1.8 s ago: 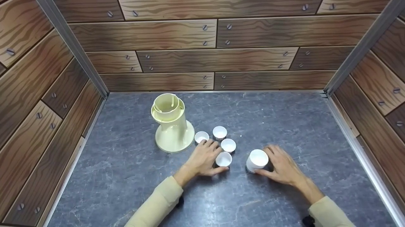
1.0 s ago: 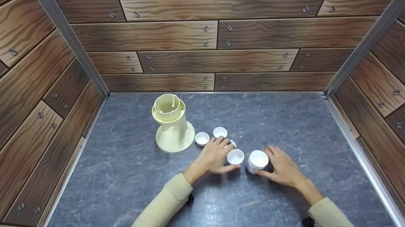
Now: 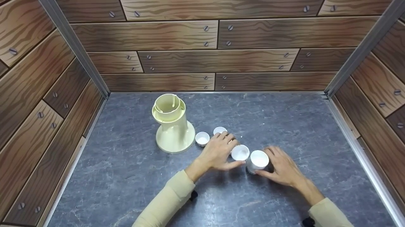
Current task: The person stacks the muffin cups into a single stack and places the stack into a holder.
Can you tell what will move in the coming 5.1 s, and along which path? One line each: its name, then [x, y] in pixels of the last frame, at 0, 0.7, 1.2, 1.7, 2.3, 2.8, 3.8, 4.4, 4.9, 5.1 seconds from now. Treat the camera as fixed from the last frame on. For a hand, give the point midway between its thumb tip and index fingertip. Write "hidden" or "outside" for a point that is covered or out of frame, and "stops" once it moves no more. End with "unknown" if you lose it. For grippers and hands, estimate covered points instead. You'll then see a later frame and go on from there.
white muffin cup: [240, 153] [247, 154] [252, 155] [255, 155] [258, 155] [259, 155] stops
left hand: [246, 155] [253, 156] [258, 157] [260, 157] [264, 157] [264, 157] [265, 159] [263, 159] stops

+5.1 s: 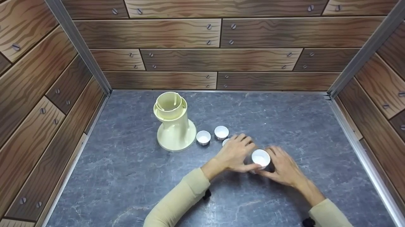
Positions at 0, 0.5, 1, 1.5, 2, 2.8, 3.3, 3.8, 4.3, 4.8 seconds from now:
left hand: [262, 159] [254, 155] [241, 152] [229, 148] [220, 144] [214, 141] [212, 140] stops

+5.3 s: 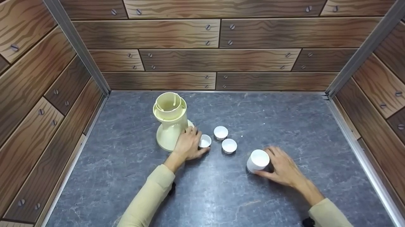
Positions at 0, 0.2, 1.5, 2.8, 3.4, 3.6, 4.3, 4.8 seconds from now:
white muffin cup: [204, 141] [206, 143] [220, 150] [235, 153] [239, 148] [243, 148] [252, 151] [258, 153]
left hand: [210, 143] [211, 145] [225, 153] [242, 155] [245, 151] [249, 151] [259, 153] [262, 156]

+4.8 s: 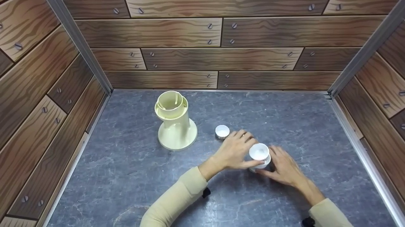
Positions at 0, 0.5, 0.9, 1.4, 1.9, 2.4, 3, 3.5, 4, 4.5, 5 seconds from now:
left hand: [264, 155] [265, 156] [266, 156] [267, 158] [266, 158] [266, 158] [265, 158] [266, 157] [258, 154] [250, 150] [243, 146]

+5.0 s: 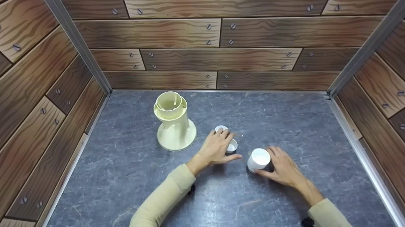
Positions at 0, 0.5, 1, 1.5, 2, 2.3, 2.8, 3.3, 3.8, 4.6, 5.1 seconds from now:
white muffin cup: [232, 146] [232, 146] [232, 145] [232, 145] [232, 145] [233, 146] [233, 147] [234, 148] [236, 149] [240, 149] [242, 149]

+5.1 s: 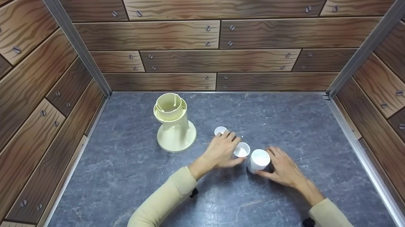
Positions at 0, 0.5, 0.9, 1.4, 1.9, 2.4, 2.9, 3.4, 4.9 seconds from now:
white muffin cup: [242, 150] [245, 149] [248, 149] [253, 152] [258, 154] [260, 155] stops
left hand: [247, 151] [251, 152] [255, 152] [260, 154] [264, 156] stops

